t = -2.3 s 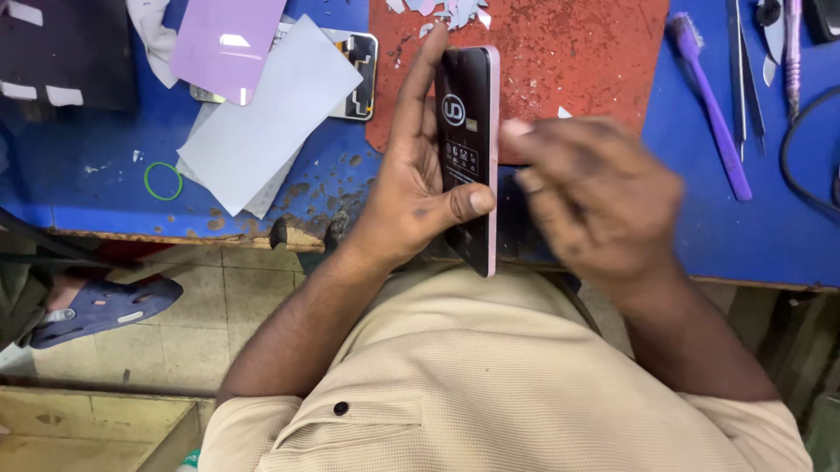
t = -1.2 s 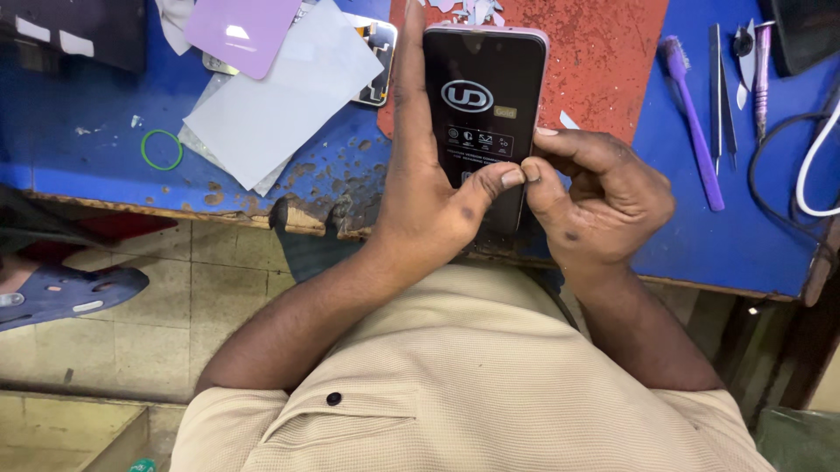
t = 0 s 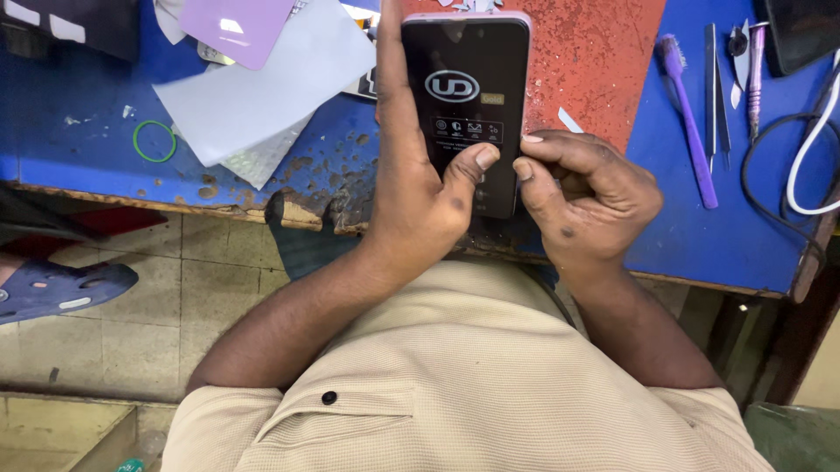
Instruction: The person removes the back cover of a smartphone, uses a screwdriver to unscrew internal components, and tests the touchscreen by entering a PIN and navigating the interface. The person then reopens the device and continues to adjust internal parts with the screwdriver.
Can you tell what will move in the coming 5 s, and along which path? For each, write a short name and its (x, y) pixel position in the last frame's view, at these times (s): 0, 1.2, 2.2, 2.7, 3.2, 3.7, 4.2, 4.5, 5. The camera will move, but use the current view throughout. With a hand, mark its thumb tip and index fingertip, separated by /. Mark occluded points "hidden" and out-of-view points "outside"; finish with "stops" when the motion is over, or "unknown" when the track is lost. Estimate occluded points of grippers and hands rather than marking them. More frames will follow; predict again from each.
smartphone with open back: (465, 118) (436, 63) (371, 22) (413, 26) outside outside outside outside outside
white plastic sheet: (269, 79) (269, 79) (269, 79) (269, 79) (269, 79) (269, 79) (269, 79) (269, 79) (416, 1)
left hand: (493, 142)/(386, 33) (440, 89)/(419, 9) (385, 50)/outside (422, 60)/outside (613, 20)/outside outside outside outside outside
right hand: (528, 159)/(539, 146) (586, 89)/(588, 86) outside (654, 72)/(625, 50) (675, 82)/outside (696, 45)/(701, 10) (662, 65)/outside (714, 16)/outside outside

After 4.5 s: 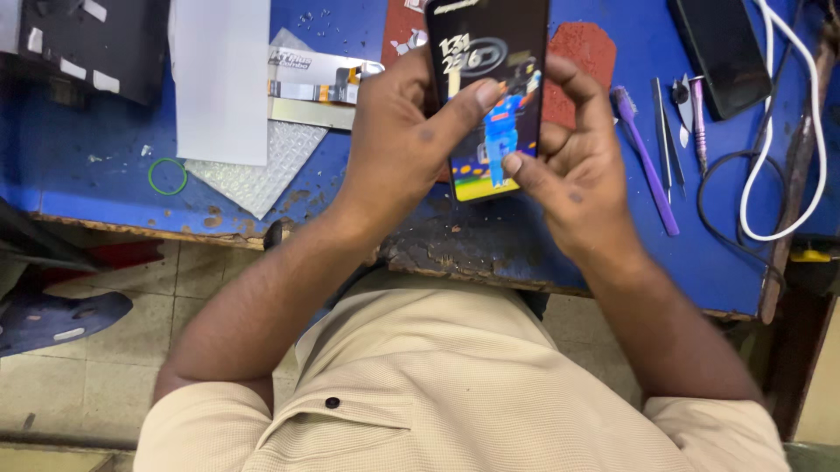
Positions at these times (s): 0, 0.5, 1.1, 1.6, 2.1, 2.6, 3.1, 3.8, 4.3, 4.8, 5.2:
smartphone with open back: (488, 94) (605, 5) (492, 120) (498, 113) (510, 103) (510, 103) (509, 105) (525, 102) (529, 88) (521, 89) (504, 104)
pink precision screwdriver: (700, 126) (700, 126) (700, 126) (700, 126) (700, 126) (749, 79) (663, 44) (595, 137) (641, 140) (701, 115) (516, 155)
white plastic sheet: (220, 76) (338, 78) (303, 56) (295, 10) (263, 52) hidden hidden hidden hidden hidden hidden
phone display panel with flex cable: (308, 87) (308, 87) (308, 87) (300, 52) (263, 88) (260, 77) stops
bubble wrap sleeve: (269, 160) (269, 160) (269, 160) (302, 89) (326, 35) (296, 84) stops
left hand: (489, 92)/(489, 77) outside (363, 134)/(372, 39) (337, 110)/(383, 19) (276, 136)/(351, 67) (362, 105)/(395, 93) (485, 169)/(495, 50) (486, 159)/(498, 42) (486, 158)/(505, 30) (458, 169)/(458, 63) (450, 166)/(446, 58)
right hand: (505, 158)/(551, 60) (596, 80)/(629, 39) (528, 149)/(522, 136) (559, 155)/(568, 140) (740, 126)/(751, 79) (761, 108)/(751, 85) (645, 74)/(650, 32) (556, 170)/(566, 71) (619, 83)/(612, 56) (740, 102)/(723, 85) (498, 153)/(525, 115)

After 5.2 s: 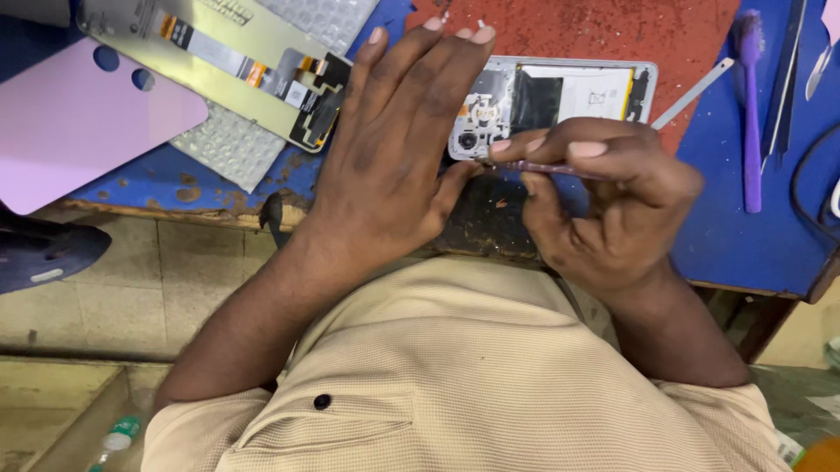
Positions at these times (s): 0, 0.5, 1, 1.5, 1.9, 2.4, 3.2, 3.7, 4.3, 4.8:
smartphone with open back: (551, 113) (542, 104) (545, 96) (542, 102) (542, 101) (550, 102) (549, 102) (550, 106) (561, 108) (575, 107)
pink precision screwdriver: (554, 169) (472, 157) (457, 151) (489, 153) (510, 144) (513, 117) (510, 104) (491, 117) (634, 90) outside
left hand: (467, 165)/(479, 42) (464, 152)/(465, 36) (459, 152)/(461, 6) (463, 156)/(457, 11) (463, 159)/(461, 14) (468, 159)/(468, 17) (461, 152)/(463, 18) (463, 164)/(470, 26) (481, 160)/(488, 29) (481, 162)/(492, 53)
right hand: (532, 169)/(581, 144) (491, 164)/(523, 142) (466, 175)/(484, 152) (486, 160)/(499, 147) (491, 152)/(522, 105) (502, 124)/(551, 92) (482, 121)/(525, 90) (472, 117)/(508, 79) (554, 109)/(590, 70) (741, 138)/outside

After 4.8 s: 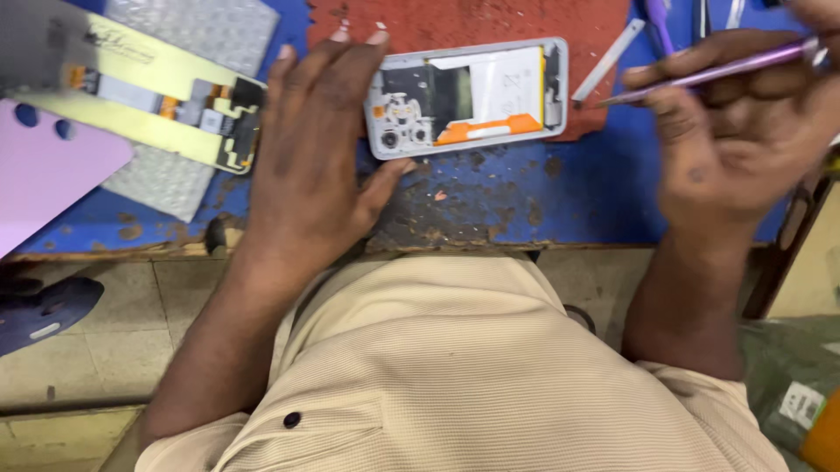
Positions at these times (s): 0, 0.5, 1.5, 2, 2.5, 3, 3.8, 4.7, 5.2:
smartphone with open back: (467, 100) (479, 94) outside outside outside outside outside outside outside
pink precision screwdriver: (715, 73) (653, 53) hidden hidden hidden hidden hidden hidden hidden
left hand: (405, 166)/(372, 61) (406, 165)/(399, 60) outside outside outside outside outside outside outside
right hand: (652, 103)/(772, 24) (629, 104)/(666, 12) outside (536, 3)/outside outside (542, 5)/outside (522, 22)/outside (521, 10)/outside (515, 10)/outside

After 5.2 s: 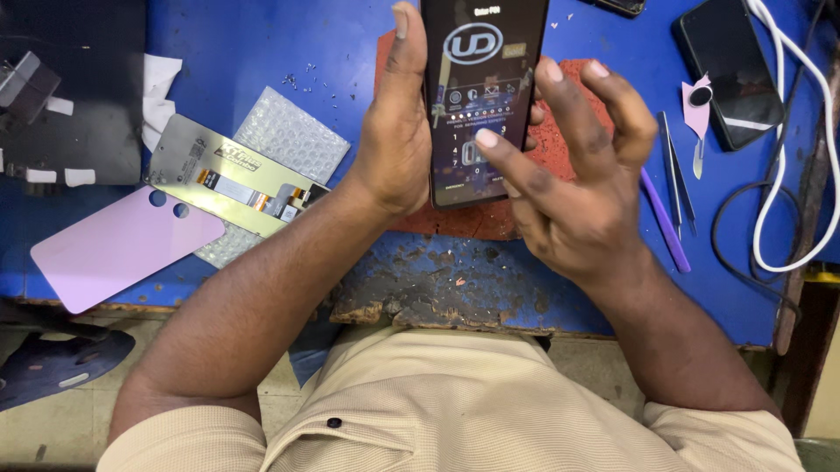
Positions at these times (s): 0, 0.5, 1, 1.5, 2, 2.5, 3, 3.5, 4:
left hand: (389, 19)/(514, 44) (373, 2)/(506, 46) (373, 3)/(507, 42) (382, 8)/(509, 42) (399, 17)/(498, 47) (390, 18)/(504, 48) (393, 23)/(501, 49) stops
right hand: (521, 162)/(486, 143) (527, 179)/(498, 158) (542, 181)/(512, 167) (538, 176)/(513, 157) (492, 182)/(467, 168) (535, 192)/(510, 173) (523, 194)/(494, 178) (531, 162)/(508, 146) (507, 188)/(481, 174)

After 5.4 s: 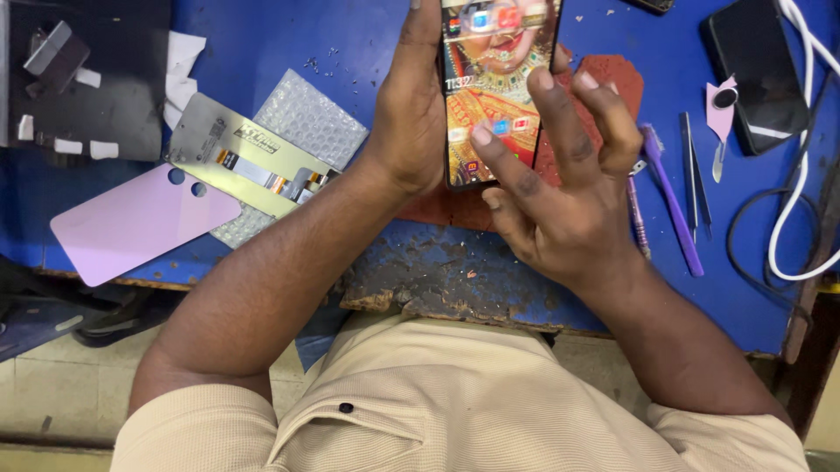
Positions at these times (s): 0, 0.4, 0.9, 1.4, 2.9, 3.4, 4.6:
smartphone with open back: (496, 76) (493, 69) (498, 71) (509, 88) (494, 79) (491, 73) (487, 72)
left hand: outside/(527, 24) outside/(527, 23) outside/(528, 22) (436, 19)/(539, 35) outside/(531, 27) outside/(518, 22) outside/(517, 16)
right hand: (491, 180)/(481, 138) (507, 161)/(509, 115) (524, 145)/(522, 89) (514, 168)/(522, 108) (524, 171)/(505, 154) (537, 154)/(511, 138) (497, 174)/(466, 156)

